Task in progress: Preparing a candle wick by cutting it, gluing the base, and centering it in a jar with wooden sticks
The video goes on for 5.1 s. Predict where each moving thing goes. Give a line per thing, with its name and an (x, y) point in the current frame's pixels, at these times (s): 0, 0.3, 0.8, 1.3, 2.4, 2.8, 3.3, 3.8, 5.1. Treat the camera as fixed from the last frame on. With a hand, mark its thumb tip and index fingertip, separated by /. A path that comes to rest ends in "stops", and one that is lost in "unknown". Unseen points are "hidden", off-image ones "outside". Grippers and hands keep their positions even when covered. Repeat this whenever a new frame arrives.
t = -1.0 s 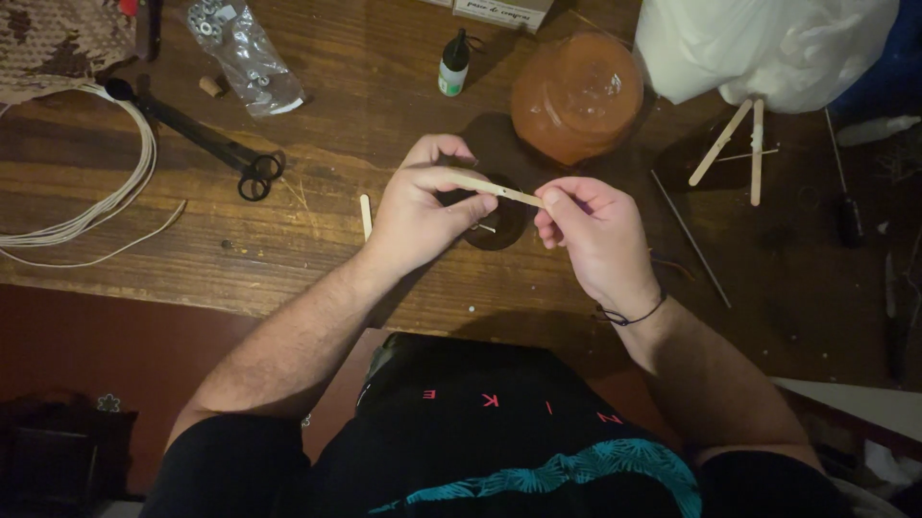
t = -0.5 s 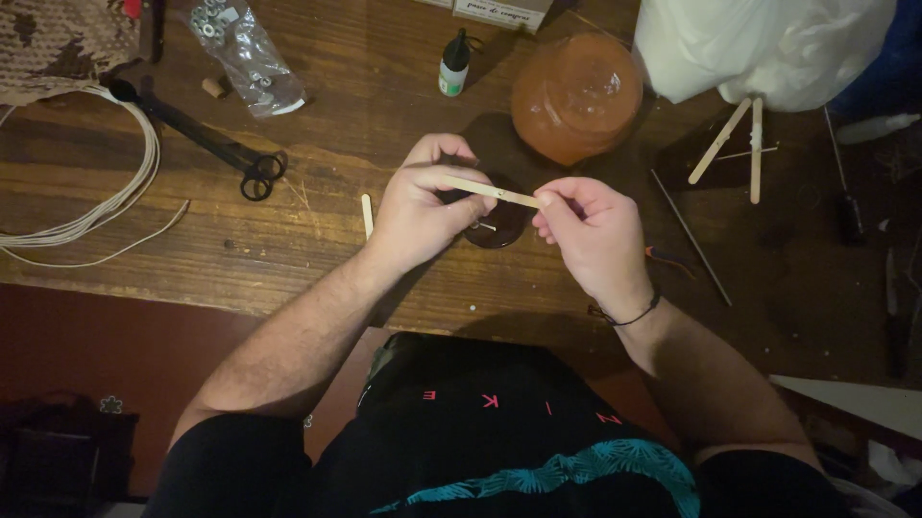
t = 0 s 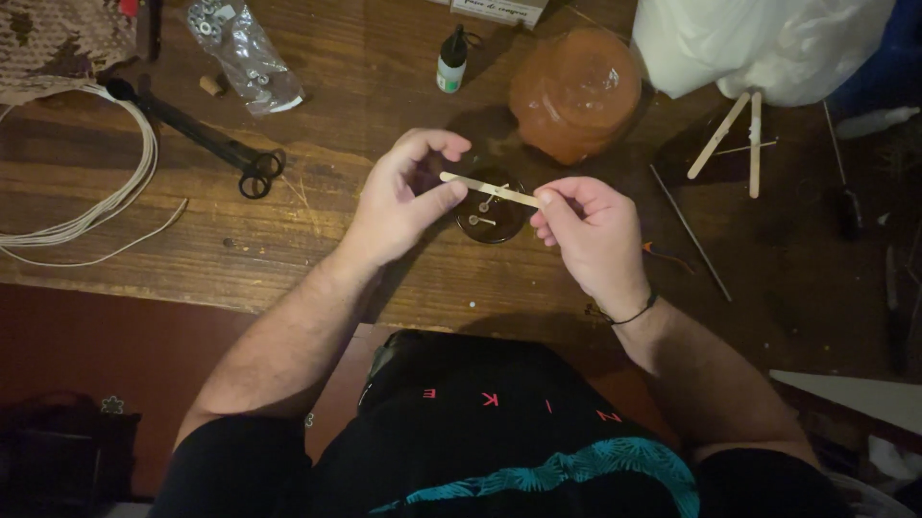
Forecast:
wooden popsicle stick: (369, 227) (371, 232) (374, 240) (407, 275) (559, 243) (585, 235) (595, 256) (583, 274) (556, 221)
blue and orange pliers: (653, 252) (653, 252) (653, 252) (653, 252) (636, 262) (628, 280) (610, 298) (603, 313) (620, 277)
left hand: (471, 192)/(468, 150) (453, 176)/(452, 145) (381, 278)/(354, 273) (375, 300)/(369, 295) (542, 274)/(539, 265) (566, 266)/(562, 257) (563, 293)/(569, 277) (553, 307)/(554, 293) (472, 243)/(470, 228)
right hand: (544, 198)/(537, 195) (558, 201)/(544, 185) (507, 298)/(510, 302) (431, 298)/(427, 263) (660, 262)/(654, 245) (657, 270)/(642, 259) (637, 282)/(619, 269) (622, 300)/(612, 287) (579, 255)/(585, 242)

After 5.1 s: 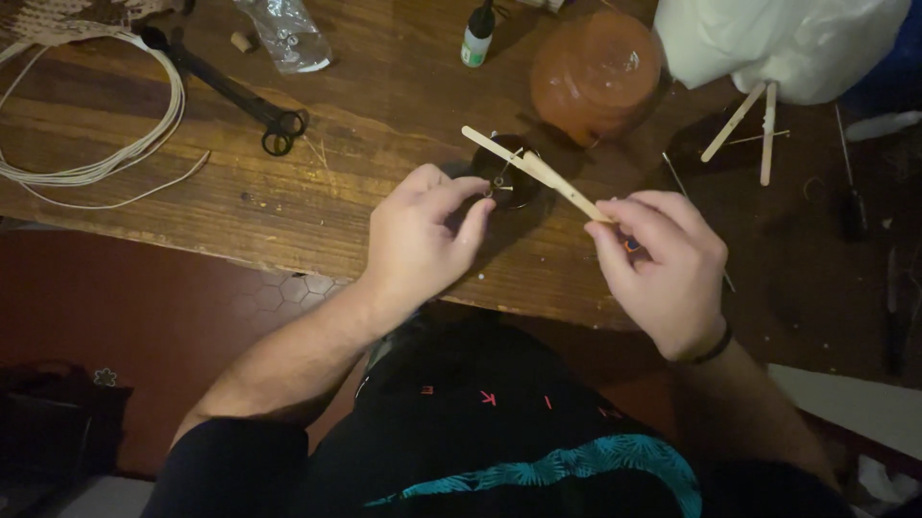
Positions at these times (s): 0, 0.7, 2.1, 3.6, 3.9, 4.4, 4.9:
wooden popsicle stick: (507, 155) (507, 155) (507, 155) (507, 155) (521, 156) (534, 152) (532, 151)
wooden popsicle stick: (569, 191) (508, 187) (506, 181) (503, 191) (490, 164) (498, 161) (496, 159)
left hand: (487, 205)/(486, 190) (503, 197)/(503, 191) (506, 196)/(505, 194) (511, 230)/(448, 151) (480, 209)/(468, 133) (501, 202)/(494, 130) (503, 193)/(503, 128)
right hand: (591, 223)/(597, 208) (543, 211)/(543, 197) (541, 213)/(539, 203) (626, 169)/(616, 201) (575, 201)/(583, 181) (530, 206)/(529, 196) (555, 200)/(554, 185)

